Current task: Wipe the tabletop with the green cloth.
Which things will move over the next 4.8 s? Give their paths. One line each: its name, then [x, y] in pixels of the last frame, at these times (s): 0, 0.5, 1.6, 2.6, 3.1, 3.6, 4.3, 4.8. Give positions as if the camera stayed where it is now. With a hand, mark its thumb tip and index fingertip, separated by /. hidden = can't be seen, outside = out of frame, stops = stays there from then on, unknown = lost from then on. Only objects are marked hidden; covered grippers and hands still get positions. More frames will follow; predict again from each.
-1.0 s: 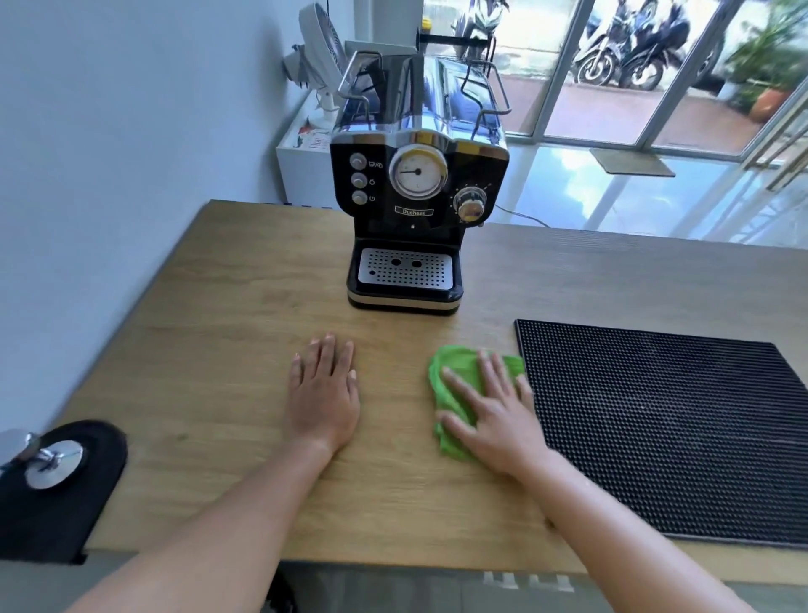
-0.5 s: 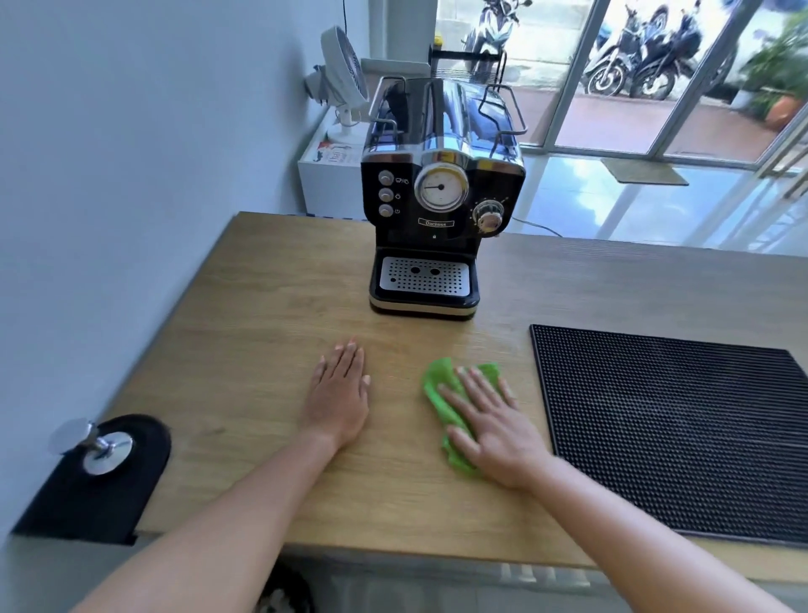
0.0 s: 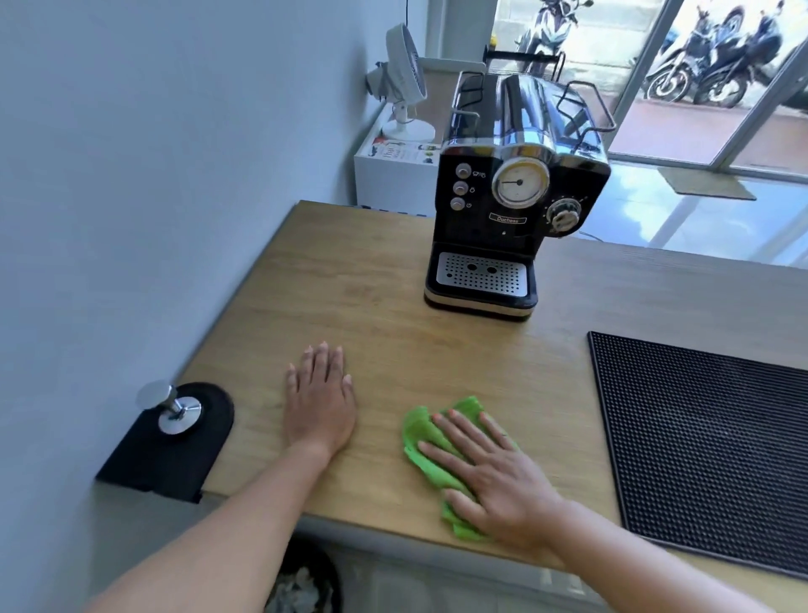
green cloth: [452, 461] [401, 425] [483, 390] [414, 388] [362, 376] [296, 312] [292, 304] [325, 340]
left hand: [344, 374]/[333, 345] [343, 377]/[333, 348] [356, 382]/[342, 353] [298, 372]/[284, 343] [259, 325]/[240, 307] stops
right hand: [446, 492]/[424, 440] [384, 446]/[376, 400] [458, 395]/[471, 359] [402, 409]/[393, 368] [356, 399]/[338, 365] [281, 331]/[276, 303] [281, 319]/[266, 295] [310, 360]/[305, 327]

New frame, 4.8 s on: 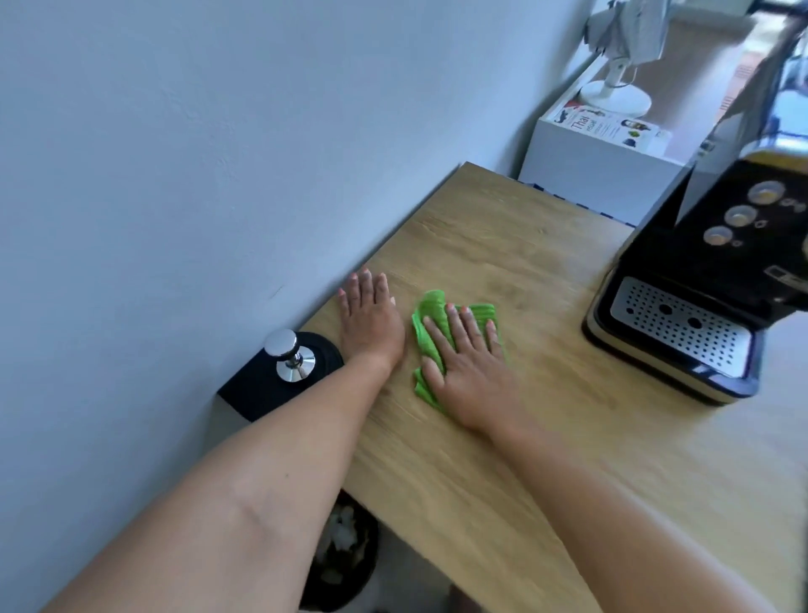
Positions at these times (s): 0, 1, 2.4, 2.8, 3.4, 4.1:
green cloth: [449, 341] [687, 544] outside outside outside outside
left hand: [388, 299]/[376, 273] [439, 445]/[429, 394] outside outside outside outside
right hand: [427, 358]/[432, 317] [651, 532]/[690, 493] outside outside outside outside

